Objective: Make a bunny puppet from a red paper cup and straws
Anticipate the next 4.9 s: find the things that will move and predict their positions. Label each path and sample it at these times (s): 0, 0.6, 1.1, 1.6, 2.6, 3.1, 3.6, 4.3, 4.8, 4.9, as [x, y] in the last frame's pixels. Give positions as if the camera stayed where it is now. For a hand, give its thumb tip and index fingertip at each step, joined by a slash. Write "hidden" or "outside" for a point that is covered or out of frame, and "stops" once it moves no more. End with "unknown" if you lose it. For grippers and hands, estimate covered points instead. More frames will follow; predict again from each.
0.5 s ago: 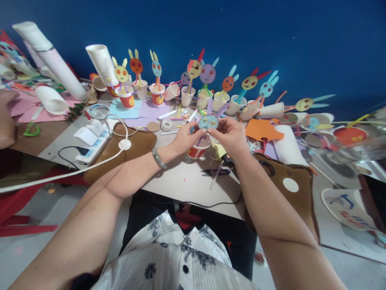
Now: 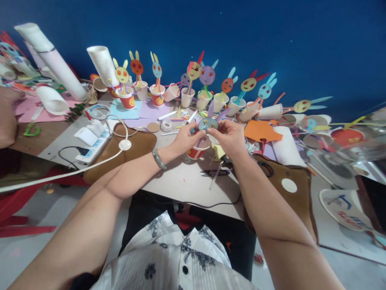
left hand: [209, 130]/[201, 134] [210, 132]/[203, 132] [209, 131]/[204, 132] [203, 124]/[197, 127] [209, 129]/[202, 133] [209, 129]/[207, 129] [208, 128]/[202, 132] [211, 131]/[205, 134] stops
right hand: [203, 127]/[214, 130] [202, 127]/[212, 131] [205, 127]/[214, 128] [206, 127]/[213, 128] [201, 133]/[210, 133] [198, 136]/[207, 135] [201, 134]/[208, 133] [205, 129]/[213, 135] stops

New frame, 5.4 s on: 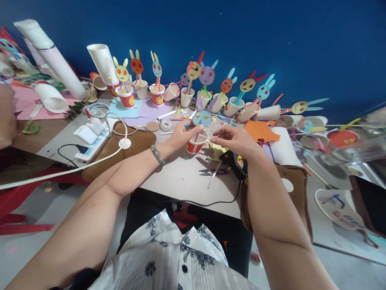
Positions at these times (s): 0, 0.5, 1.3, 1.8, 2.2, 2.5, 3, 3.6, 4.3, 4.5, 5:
red cup puppet with blue bunny face: [198, 135] [197, 134] [196, 133] [195, 133] [193, 132] [193, 132] [191, 131] [185, 130] [184, 131] [181, 129] [178, 127]
left hand: [207, 125]/[196, 132] [205, 131]/[199, 128] [205, 131]/[197, 123] [199, 129]/[201, 115] unknown
right hand: [208, 139]/[213, 138] [208, 136]/[213, 139] [201, 132]/[210, 133] [201, 134]/[208, 135] [201, 133]/[208, 136] [201, 133]/[206, 136] [198, 133]/[203, 139] [196, 132]/[196, 140] [192, 136]/[199, 138] [192, 137]/[198, 136] [223, 121]/[224, 122]

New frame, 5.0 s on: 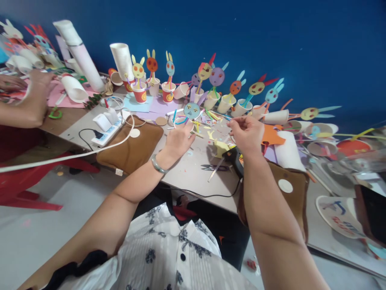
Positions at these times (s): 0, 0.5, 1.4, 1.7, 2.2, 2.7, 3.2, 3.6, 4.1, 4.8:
red cup puppet with blue bunny face: [186, 122] [185, 124] [184, 125] [184, 125] [184, 125] [184, 125] [184, 125] [185, 124] [183, 120] [177, 115]
black hot glue gun: [233, 155] [233, 155] [251, 153] [270, 162] [254, 150] [223, 146] [223, 144] [224, 141] stops
left hand: [191, 133]/[192, 129] [188, 135]/[190, 127] [199, 143]/[199, 146] [185, 152]/[184, 152] [191, 163]/[187, 161] [182, 161]/[180, 161] [186, 149]/[188, 150] [182, 139]/[177, 137] [178, 128]/[177, 130] [175, 124]/[174, 125]
right hand: [229, 119]/[230, 121] [258, 112]/[257, 112] [252, 164]/[258, 164] [274, 171]/[277, 173] [259, 160]/[262, 160] [230, 157]/[234, 155] [228, 152]/[233, 152] [232, 150]/[238, 150] [240, 152]/[244, 152] [242, 150]/[243, 151]

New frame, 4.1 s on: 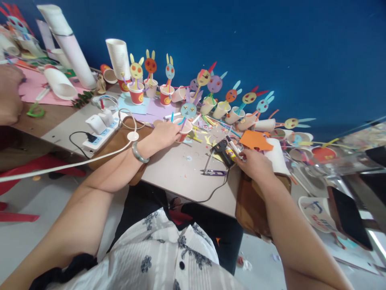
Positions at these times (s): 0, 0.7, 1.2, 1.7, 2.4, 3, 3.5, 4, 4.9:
red cup puppet with blue bunny face: [183, 124] [177, 119] stops
yellow and white glue stick: [231, 153] [231, 153] [231, 152] [240, 141] [226, 142] [212, 142] [210, 143] stops
small light blue paper cutout: [189, 159] [189, 159] [189, 159] [190, 159] [198, 152] [203, 140] stops
left hand: [178, 133]/[176, 134] [175, 128]/[173, 129] [183, 148]/[185, 147] [189, 157]/[188, 156] [200, 154]/[199, 150] [201, 144]/[199, 143] [199, 142]/[199, 143] [200, 143]/[198, 143] [204, 143]/[197, 140]
right hand: [235, 156]/[238, 156] [237, 155]/[237, 156] [229, 153]/[234, 157] [238, 143]/[242, 146] unknown

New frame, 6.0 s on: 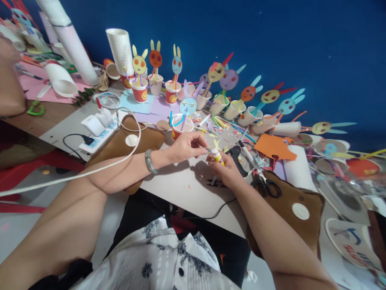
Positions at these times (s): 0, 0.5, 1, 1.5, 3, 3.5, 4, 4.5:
yellow and white glue stick: [217, 157] [230, 148] [221, 153] [201, 116] [204, 138] [211, 136] [208, 137] [205, 139]
small light blue paper cutout: [211, 151] [205, 149] [211, 175] [212, 146] [212, 160] hidden hidden hidden
left hand: [211, 152]/[204, 149] [205, 150]/[200, 147] [211, 179]/[208, 171] [214, 149]/[207, 146] [209, 160]/[207, 160] [208, 158]/[207, 159] [206, 158]/[204, 158] [208, 163]/[204, 160]
right hand: [206, 161]/[208, 161] [217, 146]/[220, 156] [220, 144]/[211, 150] [209, 145]/[212, 148] [289, 191]/[289, 189] [217, 141]/[220, 141] [280, 171]/[284, 175] [311, 202]/[314, 201]

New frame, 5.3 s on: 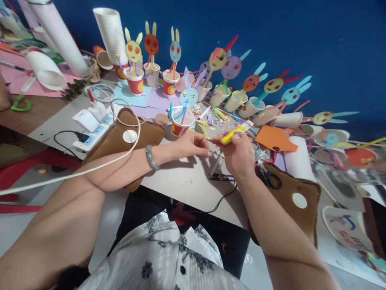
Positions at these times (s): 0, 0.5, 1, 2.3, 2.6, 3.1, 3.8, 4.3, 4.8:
yellow and white glue stick: [235, 133] [224, 145] [228, 142] [230, 140] [226, 139] [218, 142] [209, 145] [215, 136] [211, 142]
small light blue paper cutout: [212, 155] [209, 151] [211, 147] [207, 138] [208, 134] [203, 146] [197, 154] stops
left hand: [215, 158]/[205, 151] [217, 154]/[205, 148] [215, 140]/[205, 145] [205, 139]/[201, 139] [205, 134]/[203, 135] [201, 144]/[196, 148] [190, 166]/[186, 167] [193, 175]/[193, 161] [193, 177]/[193, 161]
right hand: [228, 133]/[223, 136] [210, 148]/[212, 152] [212, 145]/[215, 148] [211, 141]/[207, 144] [210, 138]/[206, 140] [204, 147]/[206, 151] [202, 148]/[205, 152] [210, 138]/[214, 145] [210, 136]/[207, 142]

